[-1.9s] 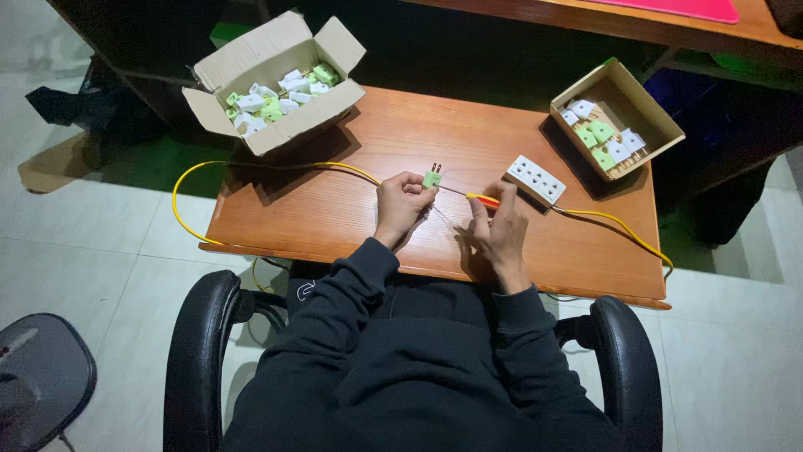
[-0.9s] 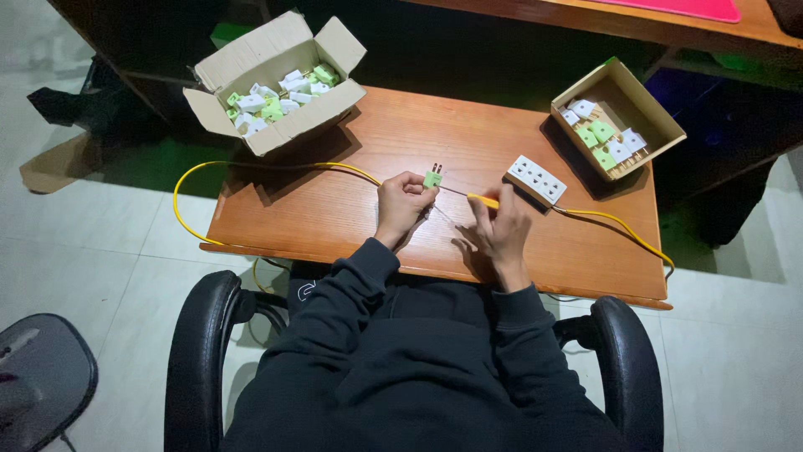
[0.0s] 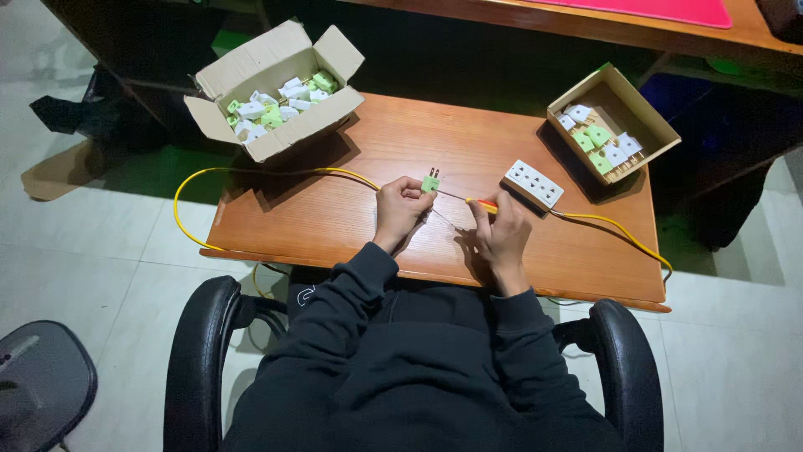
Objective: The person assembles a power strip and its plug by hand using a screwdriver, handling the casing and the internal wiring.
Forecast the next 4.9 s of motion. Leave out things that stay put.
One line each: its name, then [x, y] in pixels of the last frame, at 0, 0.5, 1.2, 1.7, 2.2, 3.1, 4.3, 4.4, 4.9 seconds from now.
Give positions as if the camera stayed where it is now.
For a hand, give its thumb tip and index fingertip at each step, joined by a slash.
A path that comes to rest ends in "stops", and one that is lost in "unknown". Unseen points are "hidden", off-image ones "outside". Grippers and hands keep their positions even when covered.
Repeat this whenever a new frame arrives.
yellow and orange screwdriver: [470, 201] [471, 202] [471, 203] [471, 202] [474, 195] [442, 168] stops
left hand: [434, 195]/[427, 188] [434, 198]/[427, 189] [433, 198]/[427, 189] [435, 198]/[427, 189] [428, 194]/[424, 182] [422, 184]/[427, 166] [422, 181]/[418, 165] stops
right hand: [471, 200]/[488, 203] [470, 201]/[486, 204] [471, 199]/[489, 205] [470, 203]/[483, 199] [481, 194]/[485, 192] [434, 189]/[429, 171] [620, 114]/[618, 120] [618, 113]/[618, 120] [547, 115]/[544, 110]

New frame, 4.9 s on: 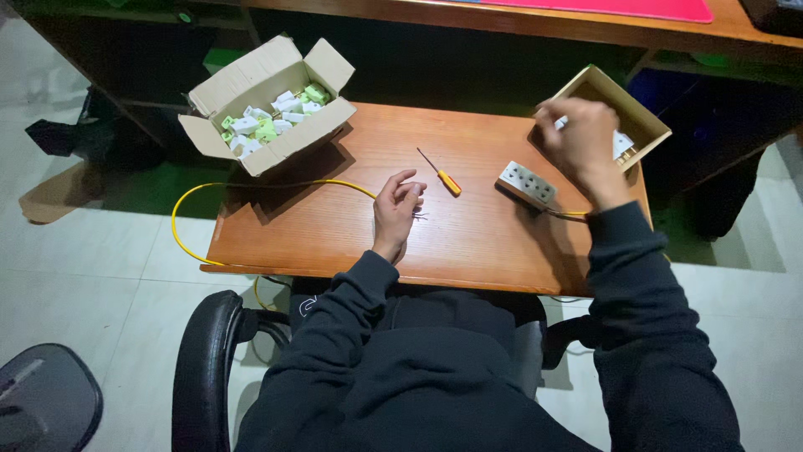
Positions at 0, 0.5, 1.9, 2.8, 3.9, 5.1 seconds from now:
yellow and orange screwdriver: [440, 173] [440, 173] [440, 173] [451, 178] [448, 188] [447, 195]
left hand: [417, 185]/[415, 170] [417, 197]/[417, 183] [306, 96]/[309, 71] [415, 188]/[405, 156] [419, 189]/[411, 182] [424, 192]/[418, 188]
right hand: [541, 114]/[538, 110] [439, 217]/[430, 186] [439, 213]/[436, 193] [444, 203]/[443, 184] [456, 192]/[455, 189] [448, 199]/[457, 201]

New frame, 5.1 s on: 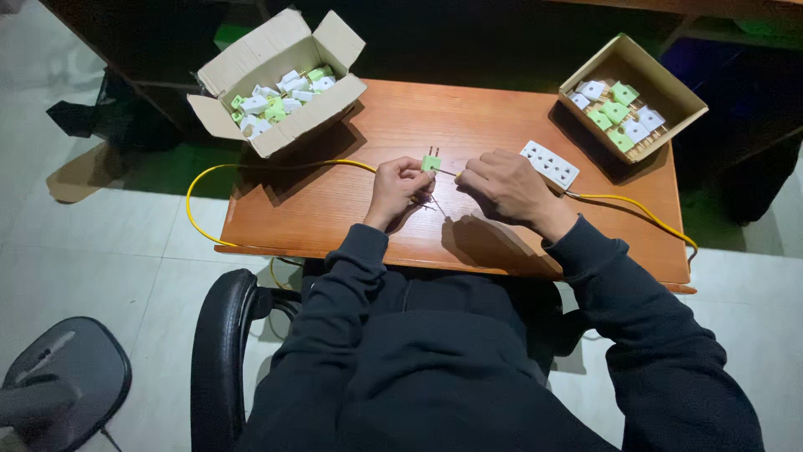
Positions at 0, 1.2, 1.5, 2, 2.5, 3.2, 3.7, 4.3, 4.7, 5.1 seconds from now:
right hand: [460, 181]/[470, 183] [463, 173]/[457, 162] [467, 173]/[458, 163] [463, 174]/[457, 149] [458, 183]/[444, 149] stops

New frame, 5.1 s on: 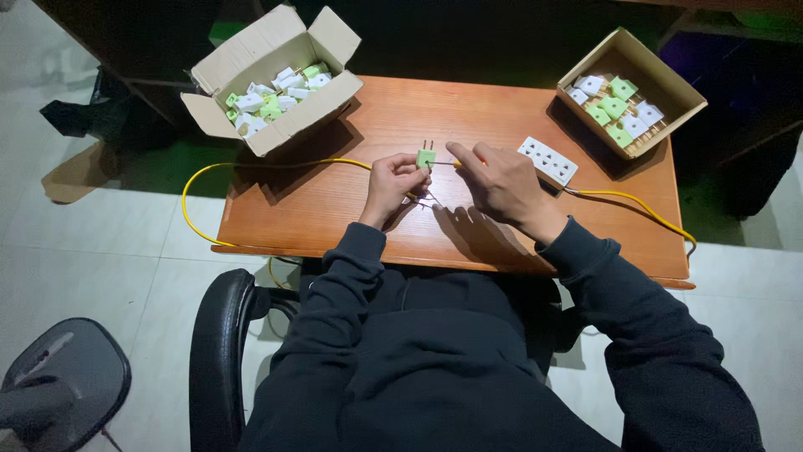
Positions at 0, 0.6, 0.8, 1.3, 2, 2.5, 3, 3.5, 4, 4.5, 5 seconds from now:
green two-pin plug: [425, 158] [422, 154] [422, 150] [426, 156] [427, 156] [446, 148] stops
green plug casing half: hidden hidden hidden hidden hidden [432, 161] [430, 161] [428, 165] [422, 157] [405, 154] [404, 147]
left hand: [431, 170]/[427, 159] [421, 158]/[422, 154] [419, 154]/[423, 153] [424, 157]/[426, 157] [423, 161]/[421, 142] [429, 154]/[426, 149] [431, 158]/[427, 149] [427, 164]/[417, 149] [415, 158]/[413, 143] [425, 150]/[424, 139] [437, 160]/[438, 151]
right hand: [460, 168]/[448, 146] [469, 180]/[463, 172] [452, 195]/[457, 179] [428, 173]/[429, 143] [427, 174]/[430, 149] [449, 163]/[449, 144] [438, 141]/[431, 138] [427, 150]/[418, 145] [437, 142]/[430, 127] [437, 146]/[432, 125] [434, 152]/[429, 135]

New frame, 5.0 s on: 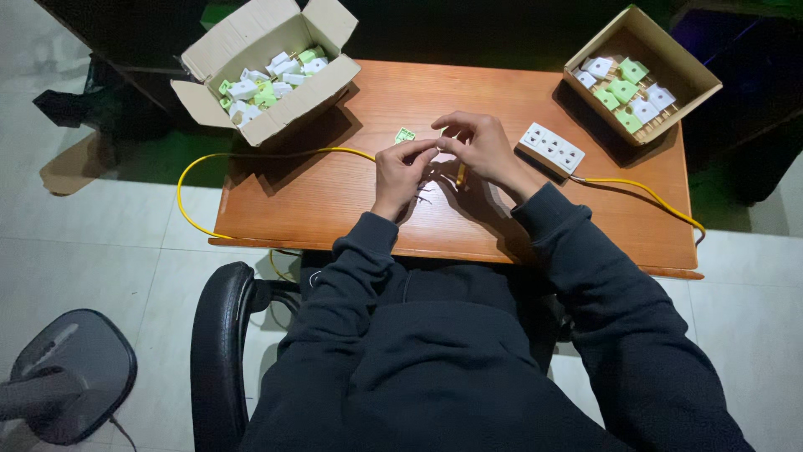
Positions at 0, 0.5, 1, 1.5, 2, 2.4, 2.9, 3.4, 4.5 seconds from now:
yellow and orange screwdriver: [462, 166] [468, 157] [488, 133] [477, 144] [476, 147] [478, 154] [478, 148] stops
left hand: [440, 149]/[440, 140] [429, 146]/[423, 140] [421, 151]/[417, 143] [429, 155]/[424, 146] [430, 156]/[426, 150] [438, 161]/[432, 154] [436, 161]/[432, 155] [437, 156]/[436, 154] [434, 153]/[435, 156]
right hand: [436, 142]/[431, 123] [458, 195]/[462, 183] [507, 133]/[494, 125] [497, 134]/[485, 134] [493, 135]/[486, 141] [486, 138]/[484, 146] [485, 150]/[471, 140] [492, 132]/[480, 126] [492, 130]/[478, 126]

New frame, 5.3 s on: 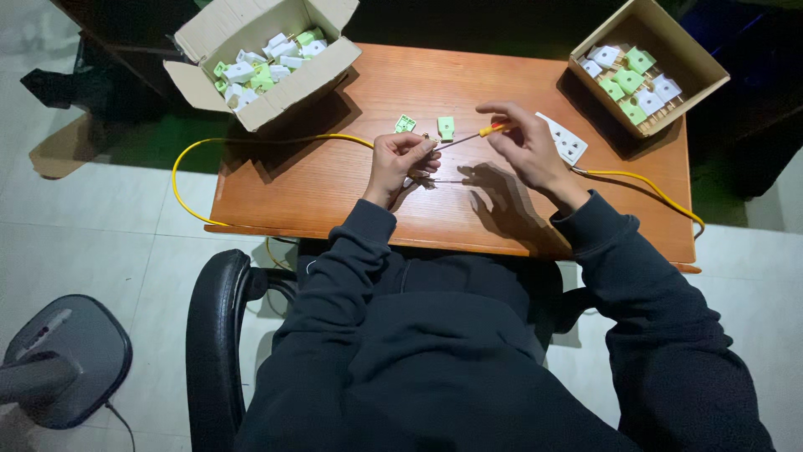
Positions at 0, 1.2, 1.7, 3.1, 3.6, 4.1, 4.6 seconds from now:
yellow and orange screwdriver: [483, 132] [495, 128] [488, 128] [499, 124] [501, 124] [486, 130] [481, 141]
left hand: [434, 141]/[435, 144] [426, 140]/[428, 138] [437, 140]/[440, 136] [422, 134]/[423, 129] [427, 138]/[429, 129] [442, 146]/[443, 135] [440, 149]/[444, 141]
right hand: [491, 134]/[480, 105] [505, 111]/[492, 106] [498, 115]/[485, 111] [508, 110]/[497, 102] [509, 110]/[498, 101] [491, 120]/[483, 115] [483, 135]/[479, 127]

